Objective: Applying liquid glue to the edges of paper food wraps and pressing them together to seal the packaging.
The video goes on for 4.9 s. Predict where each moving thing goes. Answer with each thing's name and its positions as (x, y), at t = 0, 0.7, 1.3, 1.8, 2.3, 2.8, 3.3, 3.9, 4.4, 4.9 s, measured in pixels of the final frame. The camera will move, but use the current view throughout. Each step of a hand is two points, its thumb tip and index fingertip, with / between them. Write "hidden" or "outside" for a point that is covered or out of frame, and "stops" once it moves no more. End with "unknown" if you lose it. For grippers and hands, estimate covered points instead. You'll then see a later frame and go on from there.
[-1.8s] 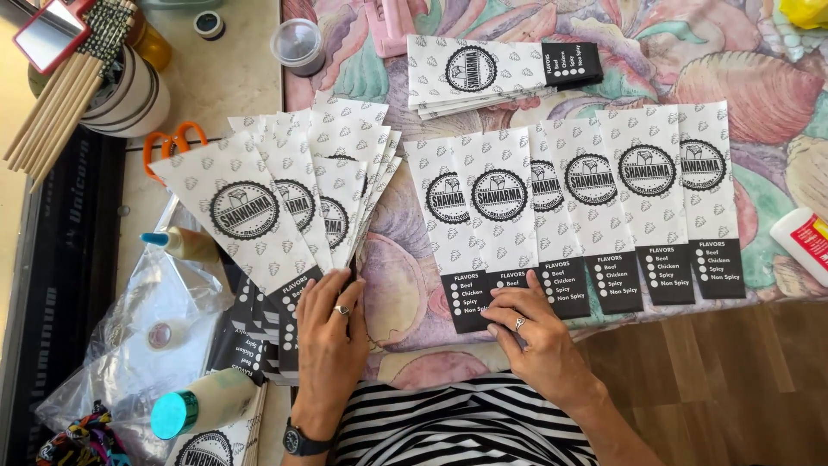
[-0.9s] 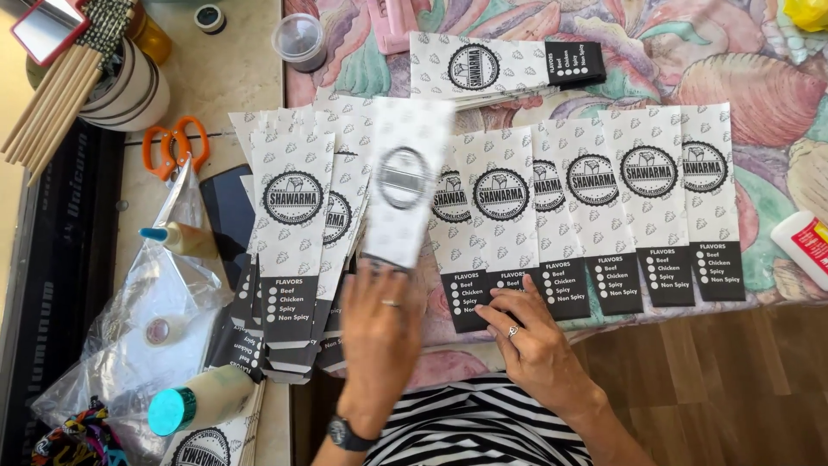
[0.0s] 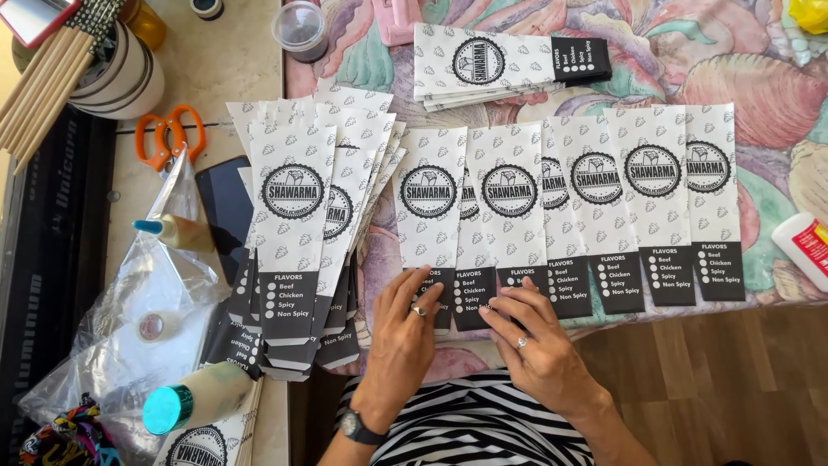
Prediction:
white glue bottle with red cap: (806, 247) (806, 247) (806, 247) (806, 247) (806, 247) (806, 247) (806, 247) (806, 247) outside (821, 343)
left hand: (436, 308)/(441, 288) (426, 326)/(424, 304) (424, 341)/(427, 321) (420, 336)/(421, 326) (424, 324)/(419, 313) (417, 330)/(415, 334) (413, 325)/(418, 317) (400, 322)/(421, 313) (699, 303)/(714, 293) (692, 297)/(687, 284)
right hand: (493, 329)/(482, 310) (529, 323)/(521, 303) (454, 343)/(455, 327) (437, 332)/(438, 325) (439, 325)/(438, 321) (442, 324)/(441, 328) (442, 320)/(443, 321) (585, 277)/(589, 270) (794, 284)/outside (785, 351)/outside

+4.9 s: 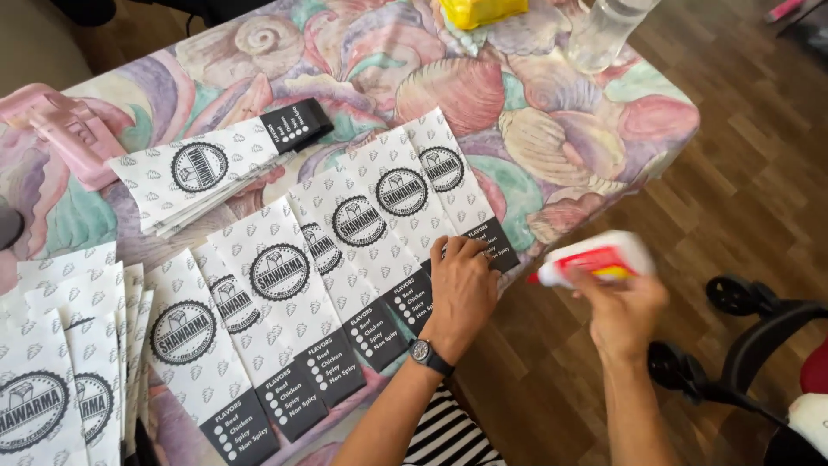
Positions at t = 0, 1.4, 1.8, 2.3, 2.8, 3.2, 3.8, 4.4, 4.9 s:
white glue bottle with red cap: (595, 263) (574, 264) (573, 269) (562, 269) (599, 264) (547, 276) (552, 284) (563, 277) (504, 305)
left hand: (494, 276)/(487, 267) (504, 288)/(490, 271) (495, 274)/(488, 270) (486, 274)/(487, 270) (477, 269)/(484, 266) (470, 309)/(461, 290) (464, 299)/(462, 287) (445, 299)/(460, 289) (437, 346)/(426, 320)
right hand: (581, 280)/(619, 264) (557, 271)/(578, 253) (560, 275)/(579, 257) (546, 275)/(567, 257) (597, 269)/(615, 252) (538, 286)/(554, 267) (537, 291)/(555, 269) (558, 284)/(574, 265) (493, 322)/(507, 298)

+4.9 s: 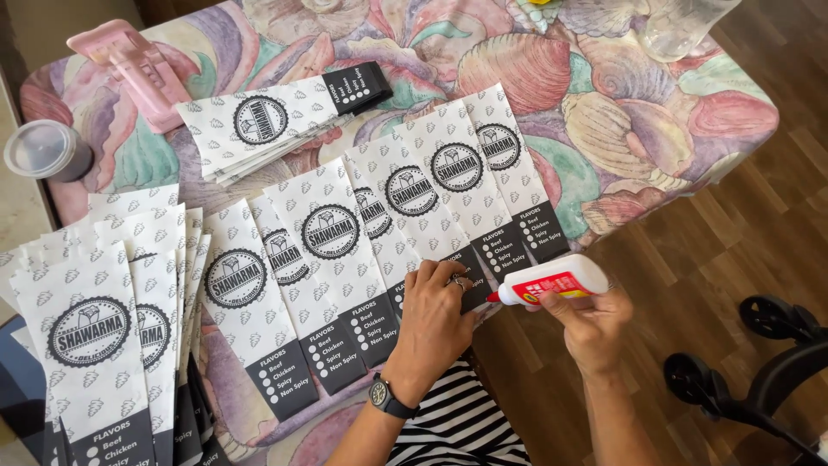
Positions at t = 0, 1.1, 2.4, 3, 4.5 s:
white glue bottle with red cap: (552, 283) (558, 282) (489, 312) (504, 309) (480, 321)
left hand: (476, 318)/(468, 291) (465, 297)/(468, 293) (414, 321)/(424, 315) (382, 332)/(389, 326) (355, 362)/(369, 341)
right hand: (538, 300)/(554, 277) (542, 295)/(558, 271) (479, 328)/(487, 306) (499, 322)/(504, 302) (474, 334)/(478, 314)

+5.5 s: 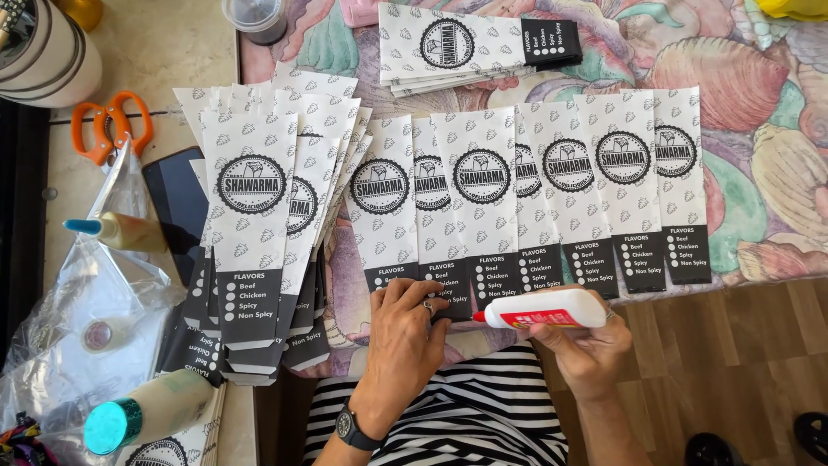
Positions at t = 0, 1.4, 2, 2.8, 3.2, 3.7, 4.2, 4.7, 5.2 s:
white glue bottle with red cap: (545, 312) (445, 316) (434, 318) (747, 258) (789, 240) stops
left hand: (444, 321)/(444, 307) (391, 337)/(389, 304) (365, 324)/(387, 307) (578, 287)/(601, 278) (670, 278)/(691, 267) (674, 286)/(677, 288) (672, 283)/(669, 278) (687, 286)/(675, 266) (679, 286)/(681, 272)
right hand: (532, 326)/(542, 302) (434, 333)/(442, 307) (425, 335)/(433, 311) (758, 243)/(776, 226) (718, 284)/(726, 264) (728, 285)/(723, 278) (710, 268)/(735, 264) (713, 265)/(730, 267) (717, 263)/(732, 261)

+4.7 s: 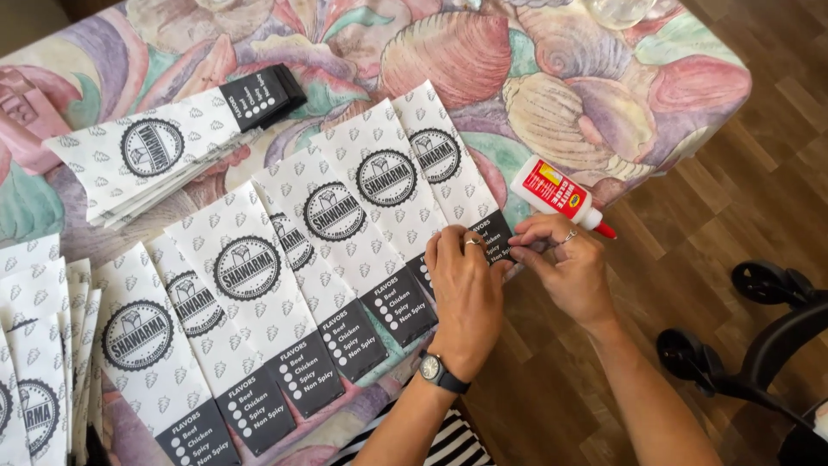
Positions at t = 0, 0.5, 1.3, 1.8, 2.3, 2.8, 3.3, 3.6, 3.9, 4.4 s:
black and white shawarma wrap: (404, 206) (404, 206) (409, 211) (409, 212) (411, 212) (406, 215) (385, 226) (385, 226) (385, 226) (382, 236)
left hand: (508, 270)/(486, 259) (499, 276)/(492, 263) (443, 317)/(451, 310) (446, 304)/(447, 311) (438, 310)/(442, 299) (439, 314)/(446, 291) (420, 353)/(415, 343) (398, 353)/(398, 339) (395, 355)/(399, 340) (402, 357)/(394, 376)
right hand: (509, 248)/(523, 245) (509, 246)/(518, 241) (485, 299)/(480, 295) (476, 286)/(483, 291) (469, 283)/(473, 271) (464, 289)/(467, 270) (499, 280)/(468, 278) (478, 288)/(447, 274) (433, 336)/(424, 308) (438, 328)/(430, 321)

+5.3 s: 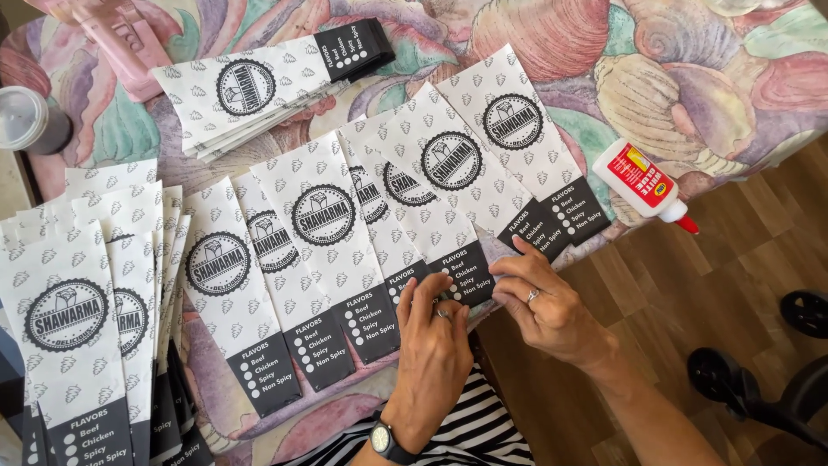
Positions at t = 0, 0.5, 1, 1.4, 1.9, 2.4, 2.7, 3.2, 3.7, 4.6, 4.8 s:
black and white shawarma wrap: (426, 212) (426, 211) (429, 213) (435, 214) (443, 205) stops
left hand: (460, 307)/(460, 314) (453, 307)/(450, 300) (445, 309)/(460, 293) (443, 325)/(467, 299) (405, 342)/(407, 329) (411, 345)/(414, 343) (418, 331)/(415, 336) (414, 330)/(407, 320) (409, 329)/(410, 315) (367, 365)/(366, 352) (367, 370)/(370, 359)
right hand: (496, 291)/(495, 290) (481, 289)/(489, 272) (491, 284)/(490, 267) (513, 275)/(486, 271) (450, 326)/(436, 304) (458, 327)/(448, 316) (448, 314)/(448, 316) (443, 311)/(442, 299) (445, 307)/(440, 295) (403, 351)/(385, 335) (413, 351)/(400, 344)

